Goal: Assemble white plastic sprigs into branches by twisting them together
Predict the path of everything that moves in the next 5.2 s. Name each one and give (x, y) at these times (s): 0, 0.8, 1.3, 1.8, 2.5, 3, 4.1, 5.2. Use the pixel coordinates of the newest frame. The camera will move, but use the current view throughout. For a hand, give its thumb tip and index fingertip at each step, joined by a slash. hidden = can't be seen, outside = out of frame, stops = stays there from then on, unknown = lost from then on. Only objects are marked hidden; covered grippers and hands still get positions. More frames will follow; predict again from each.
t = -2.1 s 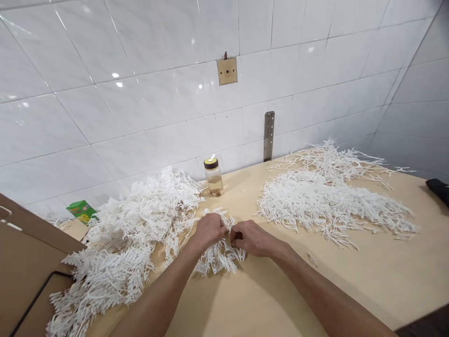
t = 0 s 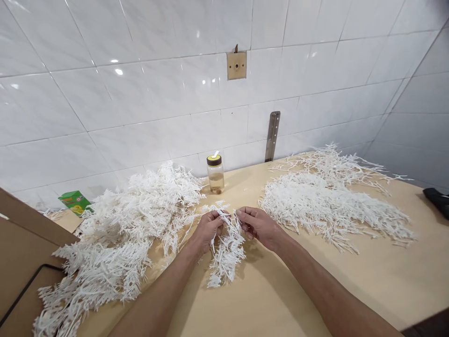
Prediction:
white plastic branch with sprigs: (227, 246) (226, 252) (225, 254) (223, 256) (221, 258) (221, 257) (220, 263) (222, 253)
left hand: (233, 219)/(228, 220) (234, 217)/(225, 223) (235, 222)/(227, 227) (233, 225)/(229, 230) (236, 227)/(228, 230) (233, 225)/(224, 229) (237, 224)/(239, 231) (230, 214)/(224, 224)
right hand: (237, 212)/(241, 223) (236, 212)/(237, 219) (236, 213)/(236, 218) (234, 219)/(235, 227) (241, 216)/(240, 222) (235, 217)/(234, 223) (246, 207)/(244, 211) (238, 217)/(239, 221)

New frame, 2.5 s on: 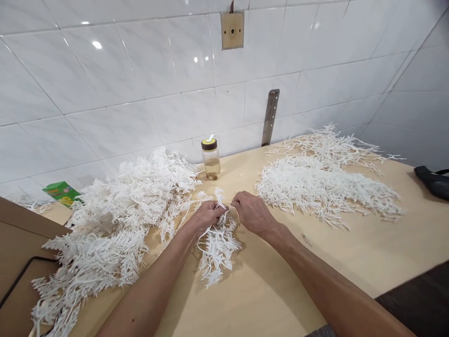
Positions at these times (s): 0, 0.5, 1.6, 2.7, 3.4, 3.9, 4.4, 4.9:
left hand: (232, 211)/(224, 214) (229, 209)/(221, 213) (234, 208)/(235, 214) (226, 199)/(220, 209) (226, 198)/(220, 208) (227, 200)/(218, 210) (229, 203)/(220, 211) (226, 198)/(220, 208)
right hand: (238, 200)/(236, 206) (231, 202)/(230, 207) (242, 191)/(240, 195) (234, 201)/(235, 205) (233, 200)/(233, 204) (233, 200)/(232, 204) (234, 200)/(233, 205) (256, 184)/(256, 186)

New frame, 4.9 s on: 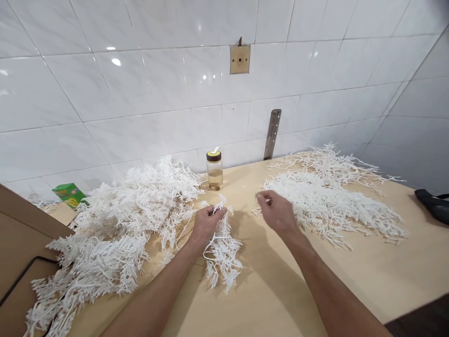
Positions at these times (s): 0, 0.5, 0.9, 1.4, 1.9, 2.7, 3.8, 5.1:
white plastic branch with sprigs: (223, 247) (225, 250) (228, 254) (228, 252) (230, 252) (230, 253) (235, 254) (233, 255)
right hand: (259, 197)/(258, 199) (236, 209)/(236, 214) (239, 210)/(237, 215) (251, 201)/(250, 207) (235, 213)/(237, 216) (234, 211)/(235, 218) (273, 197)/(272, 195) (237, 219)/(237, 222)

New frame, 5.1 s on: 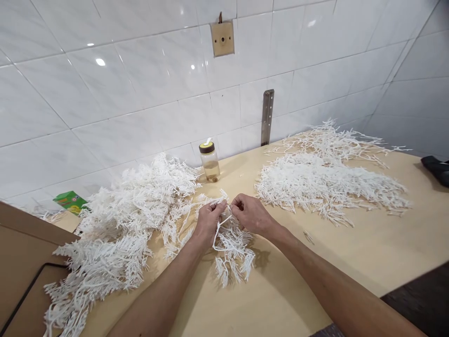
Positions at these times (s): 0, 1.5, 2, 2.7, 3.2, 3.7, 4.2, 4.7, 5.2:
white plastic branch with sprigs: (232, 243) (233, 245) (235, 245) (229, 254) (228, 248) (230, 254) stops
left hand: (230, 201)/(225, 210) (229, 200)/(227, 209) (235, 203)/(226, 214) (239, 208)/(228, 217) (231, 204)/(227, 215) (236, 211)/(229, 223) (231, 210)/(230, 219) (232, 210)/(230, 219) (231, 207)/(232, 216)
right hand: (234, 208)/(234, 211) (228, 209)/(231, 212) (241, 204)/(241, 206) (235, 204)/(238, 208) (258, 182)/(261, 177) (228, 209)/(228, 211) (230, 202)/(231, 203) (233, 202)/(237, 209) (233, 201)/(237, 210)

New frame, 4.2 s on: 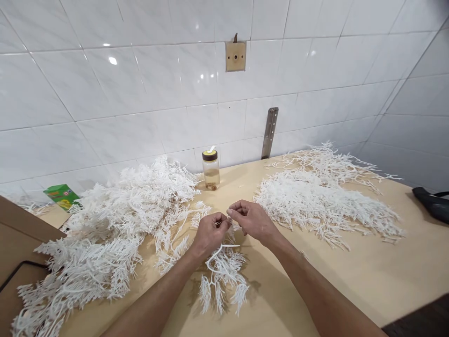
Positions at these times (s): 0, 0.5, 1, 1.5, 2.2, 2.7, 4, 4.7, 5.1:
left hand: (230, 221)/(228, 231) (231, 222)/(228, 230) (230, 218)/(230, 227) (233, 223)/(228, 229) (231, 222)/(232, 231) (231, 215)/(227, 222) (229, 219)/(227, 228) (231, 216)/(228, 224) (228, 217)/(224, 228)
right hand: (229, 213)/(230, 214) (232, 213)/(236, 221) (232, 212)/(235, 222) (244, 205)/(245, 212) (230, 214)/(231, 221) (254, 200)/(252, 201) (242, 214)/(242, 219) (236, 216)/(237, 224) (235, 219)/(236, 226)

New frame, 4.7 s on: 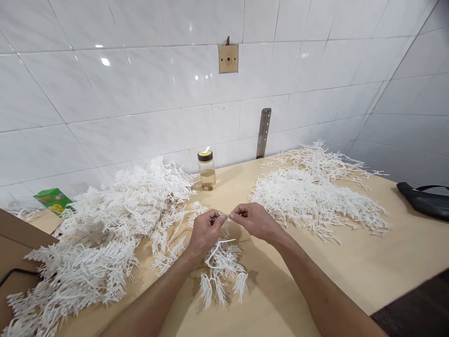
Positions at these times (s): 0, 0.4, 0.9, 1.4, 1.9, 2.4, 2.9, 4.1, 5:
white plastic branch with sprigs: (223, 262) (223, 262) (223, 260) (224, 261) (224, 265) (219, 263) (216, 258) (213, 263) (209, 265)
left hand: (227, 215)/(224, 224) (224, 217)/(220, 227) (224, 214)/(223, 222) (225, 215)/(224, 225) (225, 212)/(223, 211) (225, 211)/(222, 222) (218, 205)/(215, 217) (227, 220)/(221, 221) (227, 220)/(220, 223)
right hand: (231, 216)/(233, 224) (231, 218)/(232, 225) (255, 200)/(256, 200) (232, 211)/(233, 218) (239, 202)/(236, 210) (226, 210)/(229, 216) (224, 217)/(227, 223) (224, 221)/(229, 226) (227, 217)/(230, 224)

